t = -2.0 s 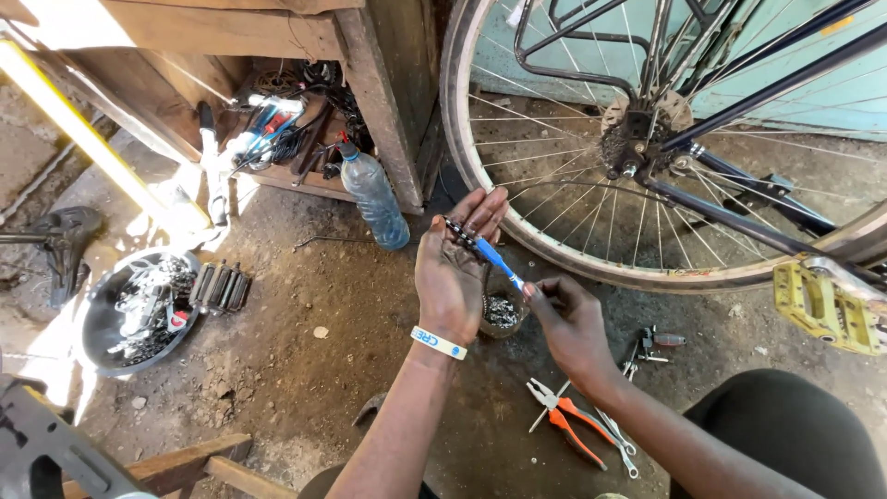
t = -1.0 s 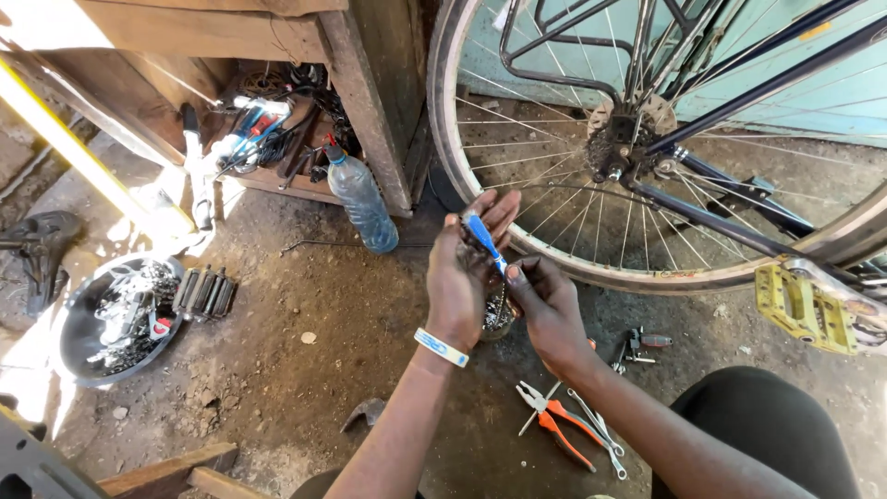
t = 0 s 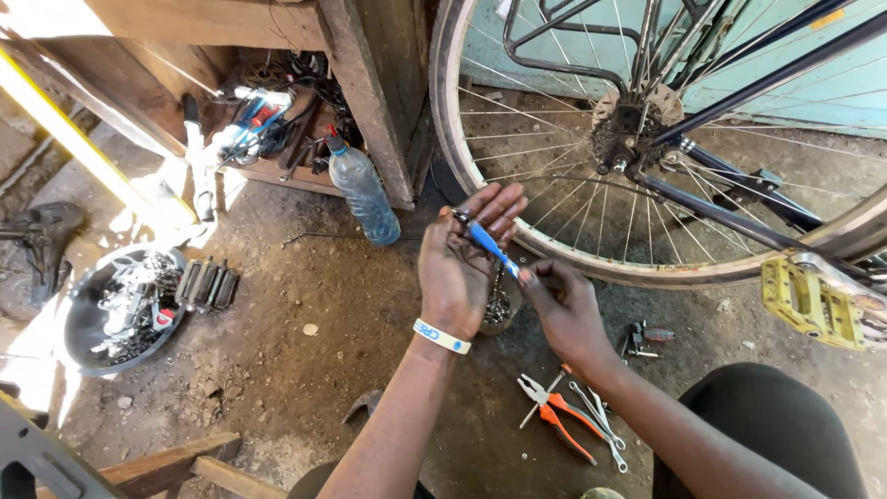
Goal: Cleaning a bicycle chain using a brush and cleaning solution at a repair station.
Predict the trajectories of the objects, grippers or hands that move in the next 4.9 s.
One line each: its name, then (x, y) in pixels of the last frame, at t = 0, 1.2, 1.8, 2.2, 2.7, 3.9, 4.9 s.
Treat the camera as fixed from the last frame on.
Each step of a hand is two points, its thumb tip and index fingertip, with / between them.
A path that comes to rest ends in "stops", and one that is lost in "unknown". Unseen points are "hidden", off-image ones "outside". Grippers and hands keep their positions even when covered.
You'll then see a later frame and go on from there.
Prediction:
blue toothbrush: (502, 258) (497, 260) (495, 246) (495, 240) (499, 262) (500, 268) hidden
metal bicycle chain: (488, 254) (460, 236) (491, 262) (490, 255) (463, 244) (459, 236) (451, 209)
left hand: (443, 208)/(497, 183) (425, 209)/(473, 189) (450, 210)/(493, 187) (434, 209)/(478, 182) (418, 205)/(463, 185) (427, 209)/(472, 189) (451, 223)/(458, 197)
right hand: (520, 272)/(519, 279) (518, 268)/(513, 281) (513, 260)/(505, 269) (514, 254)/(508, 259) (523, 270)/(522, 280) (526, 274)/(520, 285) (497, 293)/(503, 291)

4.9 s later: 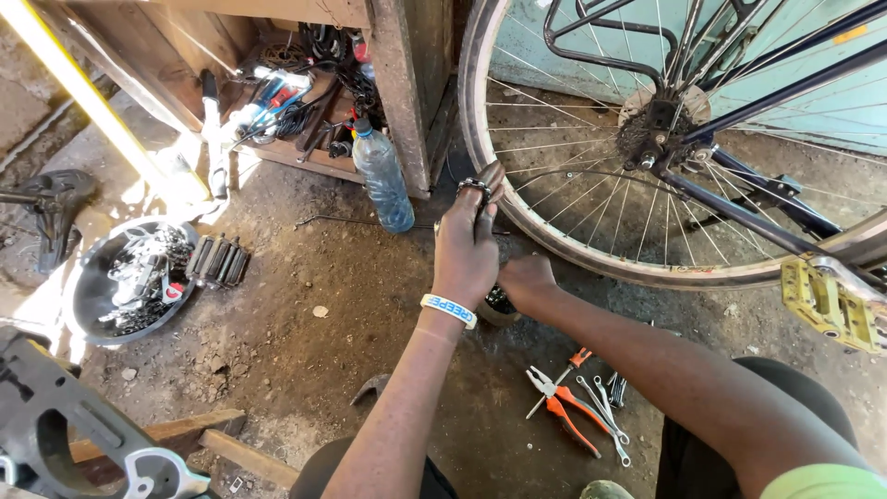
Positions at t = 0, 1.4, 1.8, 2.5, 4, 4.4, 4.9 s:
blue toothbrush: hidden (529, 257) (549, 256) (534, 256) (532, 262) (532, 236) (536, 255)
metal bicycle chain: (484, 197) (497, 230) (507, 226) (506, 225) (512, 225) (525, 218) (507, 220)
left hand: (483, 210)/(491, 186) (466, 190)/(501, 176) (471, 183)/(505, 170) (472, 187)/(505, 171) (480, 185)/(517, 167) (494, 179)/(519, 154) (475, 179)/(515, 163)
right hand: (510, 289)/(516, 287) (549, 268)/(541, 268) (568, 273)/(557, 275) (555, 264)/(545, 268) (549, 277)/(539, 284) (548, 254)/(530, 257) (555, 267)/(545, 271)

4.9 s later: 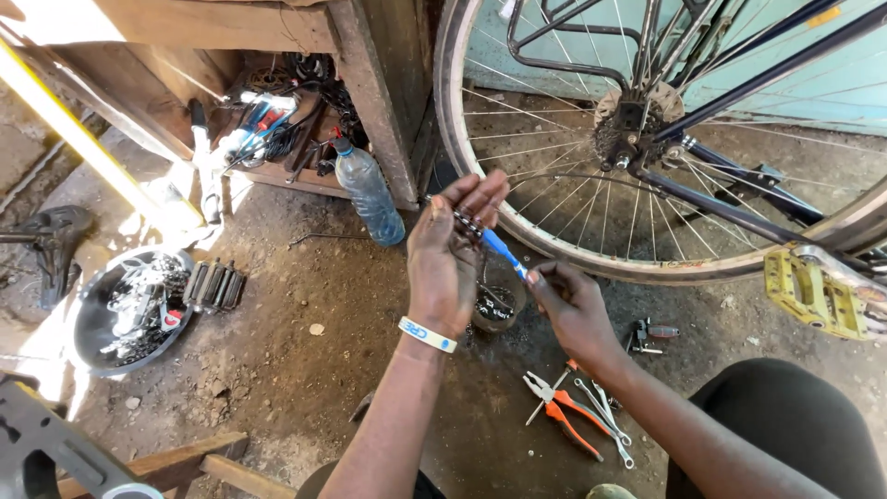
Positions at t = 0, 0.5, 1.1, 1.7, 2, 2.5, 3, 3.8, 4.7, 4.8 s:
blue toothbrush: (514, 263) (510, 247) (515, 241) (512, 267) (514, 246) (512, 261) (514, 247) (515, 259) (506, 261) (506, 259)
metal bicycle chain: (475, 233) (509, 263) (518, 260) (484, 240) (503, 248) (492, 253) (501, 242) (508, 268) (509, 251) (507, 254)
left hand: (440, 195)/(480, 177) (470, 205)/(520, 194) (475, 202)/(523, 184) (450, 201)/(493, 181) (468, 203)/(501, 178) (448, 207)/(492, 185) (465, 201)/(495, 177) (463, 210)/(508, 198) (466, 202)/(479, 169) (467, 203)/(476, 169)
right hand: (533, 275)/(524, 279) (531, 259)/(521, 264) (533, 257)/(519, 260) (532, 275)/(522, 283) (532, 264)/(519, 265) (530, 267)/(524, 274) (537, 264)/(525, 268) (536, 267)/(525, 276) (532, 270)/(517, 278) (529, 270)/(515, 281)

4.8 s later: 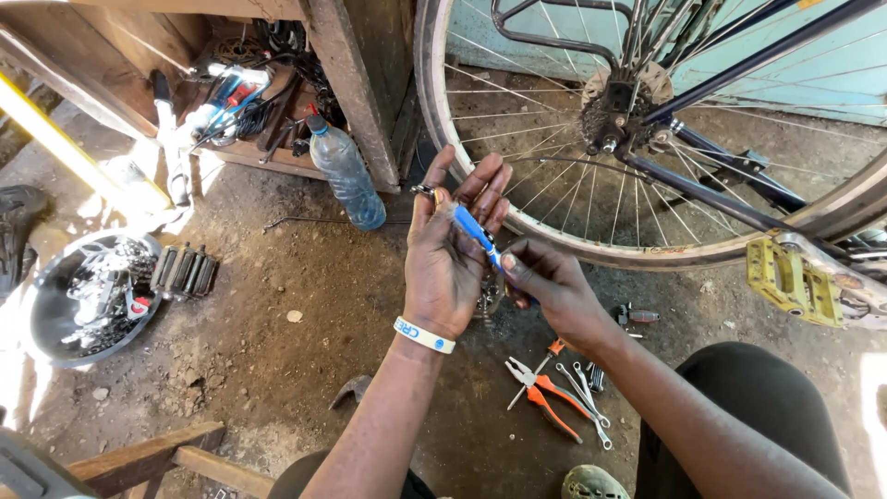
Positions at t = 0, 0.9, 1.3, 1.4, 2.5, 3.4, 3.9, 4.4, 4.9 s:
blue toothbrush: (488, 247) (498, 258) (491, 232) (493, 222) (506, 255) (487, 235) (501, 253) (506, 235) (512, 227)
metal bicycle chain: (488, 243) (460, 226) (470, 224) (479, 228) (458, 221) (481, 243) (446, 227) (449, 229) (478, 238)
left hand: (445, 188)/(455, 152) (412, 185)/(468, 167) (420, 188)/(468, 163) (430, 192)/(475, 168) (409, 186)/(459, 166) (444, 201)/(461, 173) (402, 187)/(432, 166) (400, 185)/(424, 161) (464, 201)/(475, 164)
right hand: (512, 258)/(497, 269) (527, 264)/(519, 272) (514, 243)/(498, 248) (513, 238)/(498, 244) (530, 263)/(524, 273) (513, 247)/(505, 251) (523, 262)/(517, 271) (487, 272)/(489, 266) (488, 266)/(486, 232)

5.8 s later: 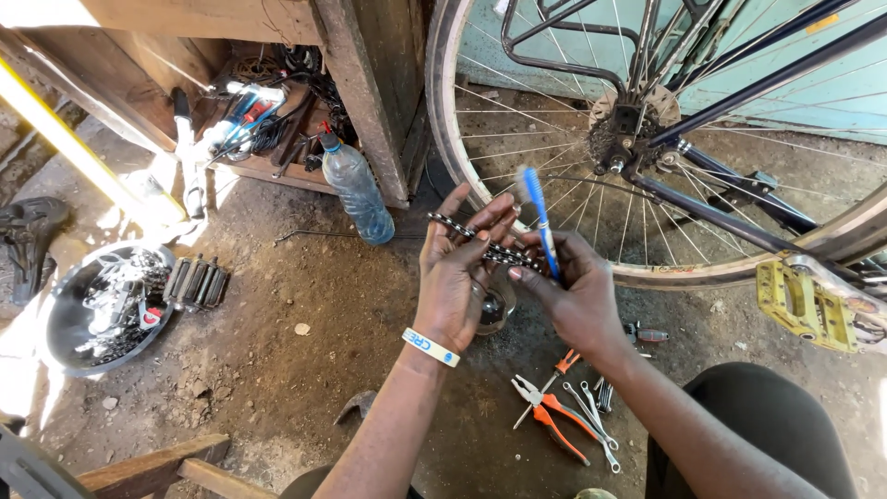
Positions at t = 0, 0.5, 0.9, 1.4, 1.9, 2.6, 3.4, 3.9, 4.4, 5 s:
blue toothbrush: (545, 229) (573, 218) (550, 223) (507, 265) (503, 288) (495, 306) (492, 255) (502, 277) (522, 281) (505, 223)
metal bicycle chain: (496, 251) (502, 234) (517, 232) (463, 225) (462, 233) (459, 230) (470, 248) (487, 270) (479, 248) (502, 237)
left hand: (489, 235)/(468, 188) (486, 252)/(468, 190) (514, 230)/(537, 204) (437, 203)/(477, 183) (427, 196)/(471, 179) (449, 205)/(447, 152) (434, 203)/(474, 181) (455, 209)/(490, 198) (439, 200)/(480, 190) (478, 214)/(484, 178)
right hand: (509, 276)/(524, 238) (539, 247)/(544, 235) (530, 252)/(534, 237) (518, 273)/(508, 288) (518, 296)/(524, 316) (501, 297)/(509, 291) (513, 280)/(510, 277) (519, 297)/(521, 306) (534, 305)/(529, 307) (524, 247)/(524, 242)

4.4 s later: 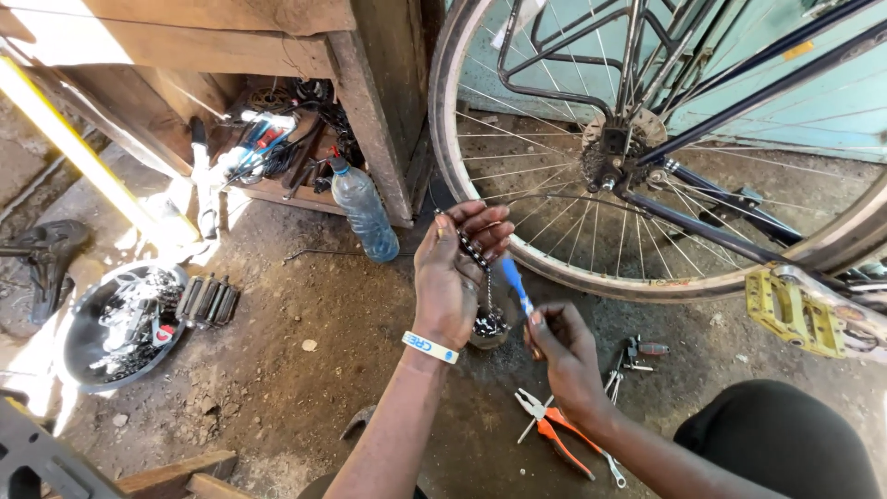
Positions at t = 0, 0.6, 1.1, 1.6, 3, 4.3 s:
blue toothbrush: (521, 292) (504, 236) (508, 273) (500, 301) (497, 238) (499, 286)
metal bicycle chain: (480, 259) (501, 249) (502, 281) (469, 257) (491, 253) (465, 255)
left hand: (442, 215)/(480, 205) (479, 227)/(484, 194) (451, 224)/(496, 223) (433, 217)/(475, 221) (472, 228)/(477, 194) (437, 220)/(481, 222)
right hand: (533, 314)/(529, 317) (522, 258)/(522, 254) (526, 288)/(529, 297) (519, 323)/(521, 332) (504, 258)/(504, 252) (515, 297)/(506, 306)

